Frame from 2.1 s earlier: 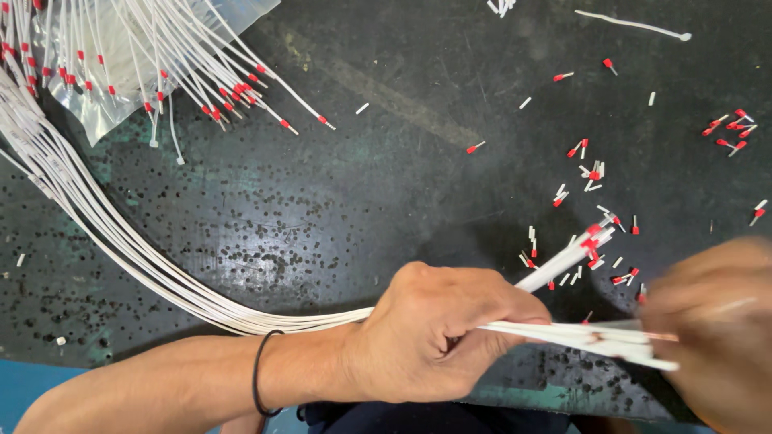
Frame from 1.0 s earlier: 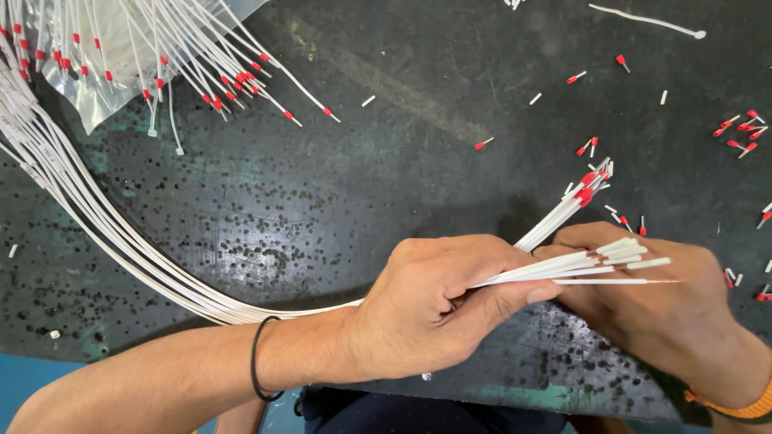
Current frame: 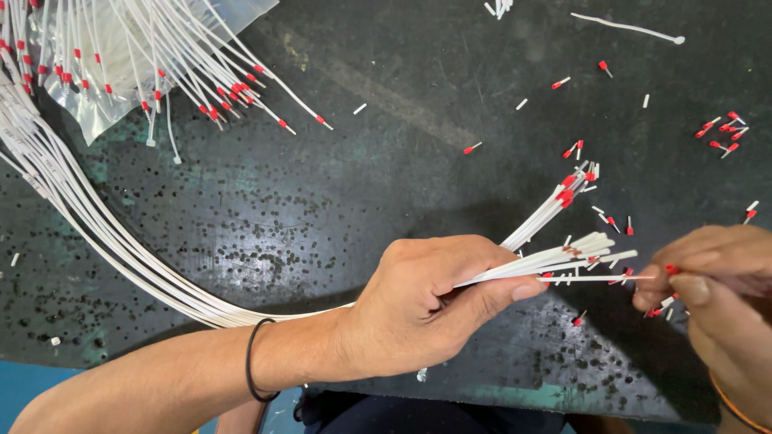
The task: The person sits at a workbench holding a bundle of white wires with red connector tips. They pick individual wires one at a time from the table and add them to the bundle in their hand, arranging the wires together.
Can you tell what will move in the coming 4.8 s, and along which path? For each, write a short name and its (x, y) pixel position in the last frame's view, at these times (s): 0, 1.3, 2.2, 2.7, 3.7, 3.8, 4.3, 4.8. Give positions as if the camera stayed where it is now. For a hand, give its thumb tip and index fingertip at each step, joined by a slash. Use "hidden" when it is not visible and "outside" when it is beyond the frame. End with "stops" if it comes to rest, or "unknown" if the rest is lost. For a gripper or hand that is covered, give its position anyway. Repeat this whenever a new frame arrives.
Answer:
red wire ferrule: (672, 270) (655, 320) (655, 317) (641, 324) (618, 312) (618, 306) (627, 311) (627, 298)
left hand: (522, 290)/(530, 280) (527, 317)/(524, 306) (525, 317)/(521, 305) (526, 317)/(523, 302) (529, 319)/(525, 307) (530, 316)/(524, 305) (525, 319)/(536, 300) (537, 366)/(545, 353)
right hand: (665, 273)/(670, 260) (686, 321)/(662, 302) (690, 318)/(664, 299) (654, 334)/(654, 314) (601, 330)/(610, 295) (593, 342)/(606, 290) (587, 323)/(588, 301) (594, 318)/(589, 302)

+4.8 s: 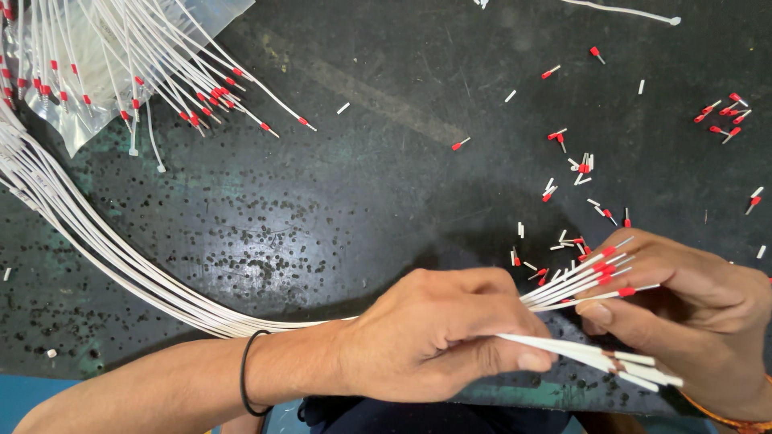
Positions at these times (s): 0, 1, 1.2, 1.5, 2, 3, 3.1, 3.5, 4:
left hand: (534, 365)/(543, 351) (532, 334)/(538, 321) (529, 328)/(533, 314) (521, 339)/(534, 329) (509, 331)/(535, 325) (531, 309)/(551, 287) (530, 310)/(548, 287) (525, 312)/(534, 302) (528, 322)/(531, 312)
right hand: (595, 312)/(589, 296) (621, 320)/(612, 305) (625, 316)/(618, 299) (649, 322)/(635, 312) (657, 307)/(651, 290) (557, 281)/(546, 252) (555, 289)/(546, 257) (660, 295)/(662, 274) (687, 298)/(682, 279)

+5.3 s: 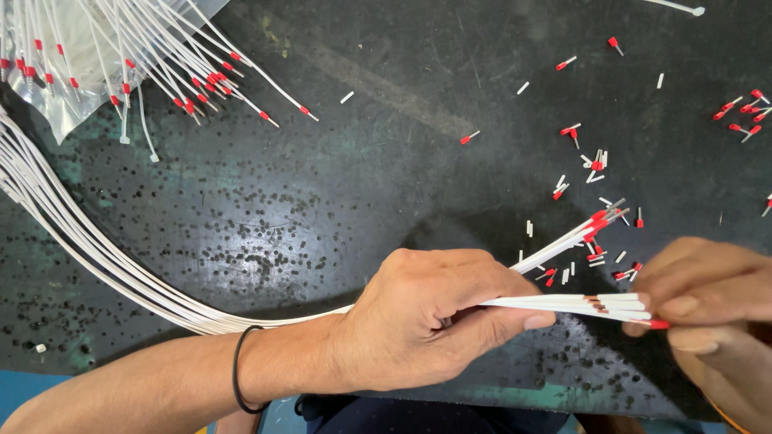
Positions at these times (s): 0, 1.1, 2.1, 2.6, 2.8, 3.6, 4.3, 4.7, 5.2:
red wire ferrule: (660, 324) (625, 309) hidden hidden hidden hidden hidden hidden hidden
left hand: (531, 320)/(535, 312) (535, 321)/(535, 307) (542, 354)/(543, 341) (542, 337)/(543, 322) (537, 327)/(540, 313) (526, 320)/(540, 314) (538, 309)/(539, 298) (540, 309)/(541, 301) (535, 315)/(533, 307)
right hand: (686, 335)/(681, 311) (595, 338)/(602, 287) (588, 312)/(590, 288) (618, 319)/(613, 304) (633, 317)/(626, 300) (659, 332)/(649, 292) (612, 302)/(560, 260) (596, 309)/(560, 266) (675, 293)/(671, 259)

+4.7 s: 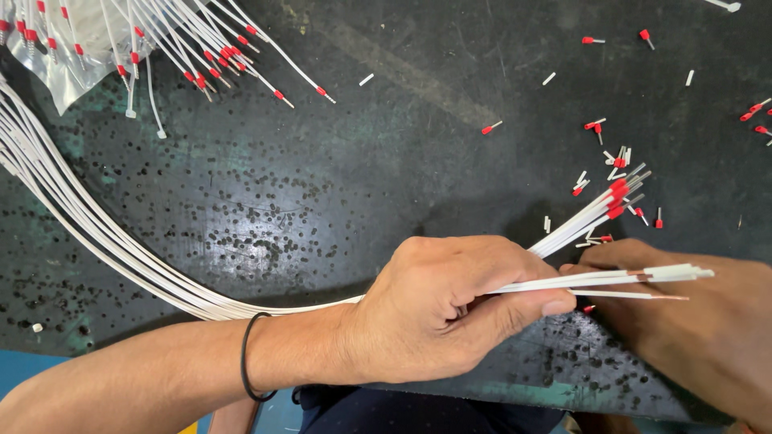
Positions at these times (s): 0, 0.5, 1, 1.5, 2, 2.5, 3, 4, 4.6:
red wire ferrule: hidden hidden (669, 290) (670, 305) (671, 323) (662, 331) (620, 327) (641, 324) hidden
left hand: (554, 306)/(554, 299) (547, 312)/(545, 305) (547, 326)/(543, 315) (546, 323)/(540, 316) (546, 321)/(540, 314) (546, 320)/(540, 313) (538, 319)/(542, 316) (536, 326)/(552, 309) (556, 375)/(548, 359)
right hand: (600, 308)/(566, 264) (680, 295)/(678, 262) (710, 296)/(694, 281) (705, 303)/(679, 296) (708, 322)/(681, 306) (686, 338)/(678, 319) (623, 326)/(626, 317) (601, 336)/(596, 316) (600, 315)/(597, 300)

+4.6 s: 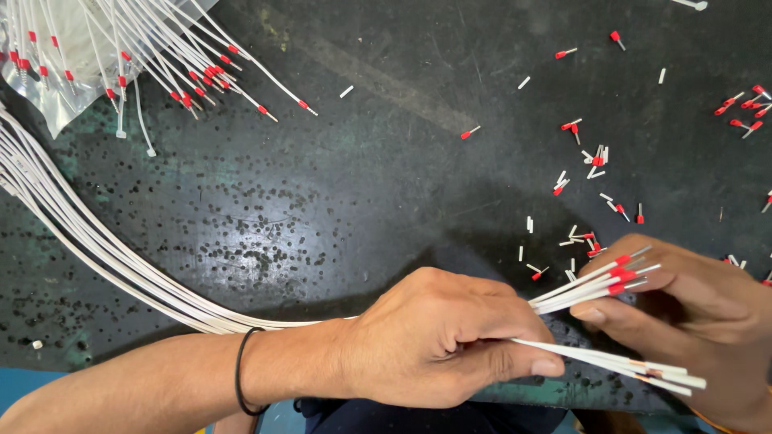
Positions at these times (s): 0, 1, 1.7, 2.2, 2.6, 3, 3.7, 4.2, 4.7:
bundle of white wires: (265, 324) (266, 326) (273, 327) (282, 326) (288, 322) (289, 321) (274, 317) (258, 317) (260, 319)
left hand: (546, 373)/(539, 358) (538, 330)/(536, 326) (545, 345)/(566, 348) (557, 342)/(573, 340) (563, 339)/(581, 337) (565, 339)/(588, 337) (539, 302)/(559, 301) (548, 318)/(549, 303) (544, 323)/(555, 311)
right hand: (594, 312)/(590, 297) (649, 326)/(644, 312) (662, 325)/(697, 315) (682, 315)/(711, 330) (707, 314)/(725, 314) (752, 296)/(743, 325) (727, 311)/(724, 291) (603, 360)/(587, 245) (610, 323)/(577, 287)

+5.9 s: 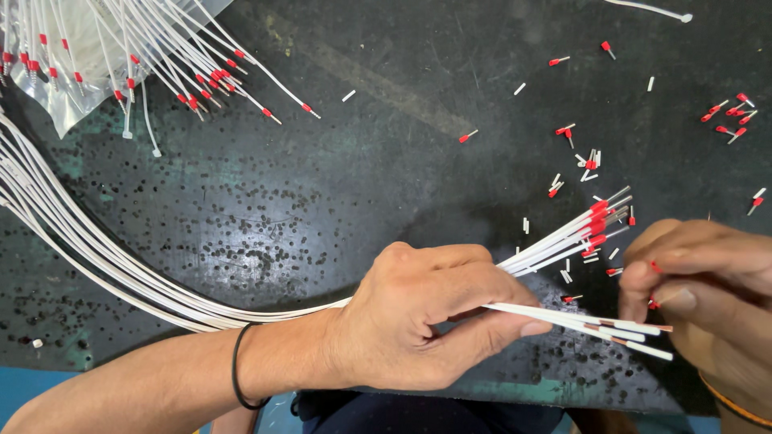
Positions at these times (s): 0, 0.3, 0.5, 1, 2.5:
red wire ferrule: (655, 266) (671, 286) (670, 299) (663, 321) (620, 318)
right hand: (676, 298)/(670, 267) (694, 298)/(681, 282) (704, 303)/(675, 288) (694, 319)/(667, 305) (638, 317)/(628, 301)

